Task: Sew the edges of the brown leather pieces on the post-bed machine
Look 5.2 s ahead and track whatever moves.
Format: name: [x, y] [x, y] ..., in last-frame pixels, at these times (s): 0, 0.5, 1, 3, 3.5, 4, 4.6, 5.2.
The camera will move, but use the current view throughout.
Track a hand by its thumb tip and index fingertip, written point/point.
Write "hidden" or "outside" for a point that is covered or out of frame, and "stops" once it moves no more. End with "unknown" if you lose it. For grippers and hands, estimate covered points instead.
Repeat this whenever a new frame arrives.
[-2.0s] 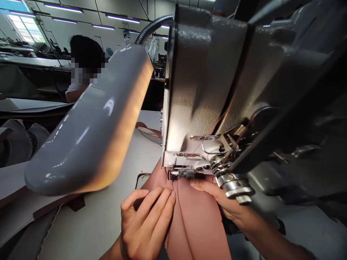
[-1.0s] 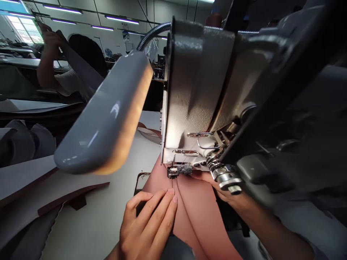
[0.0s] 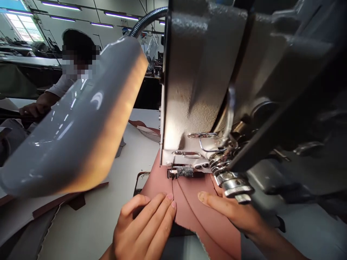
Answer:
brown leather piece: [183, 194] [181, 189] [180, 187] [183, 181] [184, 179] [175, 175] [179, 179] [173, 176]
left hand: [163, 229]/[175, 210] [166, 205]/[171, 197] [166, 203]/[172, 198] [165, 183]/[171, 181] [165, 181]/[169, 181] [159, 185]/[169, 180] [160, 186]/[170, 186] [161, 185]/[169, 182]
right hand: [200, 192]/[204, 192] [215, 182]/[207, 192] [203, 195]/[199, 190] [215, 195]/[212, 196] [212, 192]/[205, 198] [183, 193]/[173, 187] [184, 198]/[171, 187] [191, 203]/[174, 193]

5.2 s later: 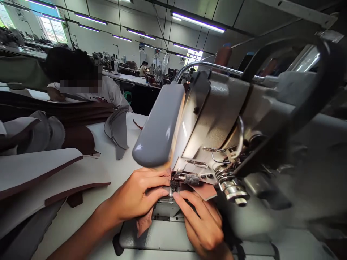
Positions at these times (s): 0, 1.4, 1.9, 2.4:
brown leather piece: [175, 184] [162, 181] stops
left hand: [167, 189]/[174, 188] outside outside outside

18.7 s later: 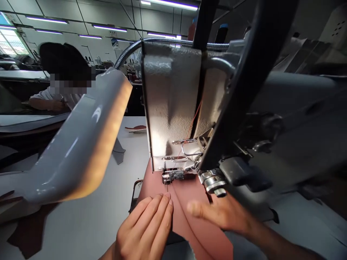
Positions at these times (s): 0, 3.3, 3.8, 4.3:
brown leather piece: [179, 202] [181, 187] [172, 184] [165, 182]
left hand: [161, 234]/[173, 208] [159, 195]/[166, 185] [155, 196]/[163, 185] [151, 202]/[164, 197]

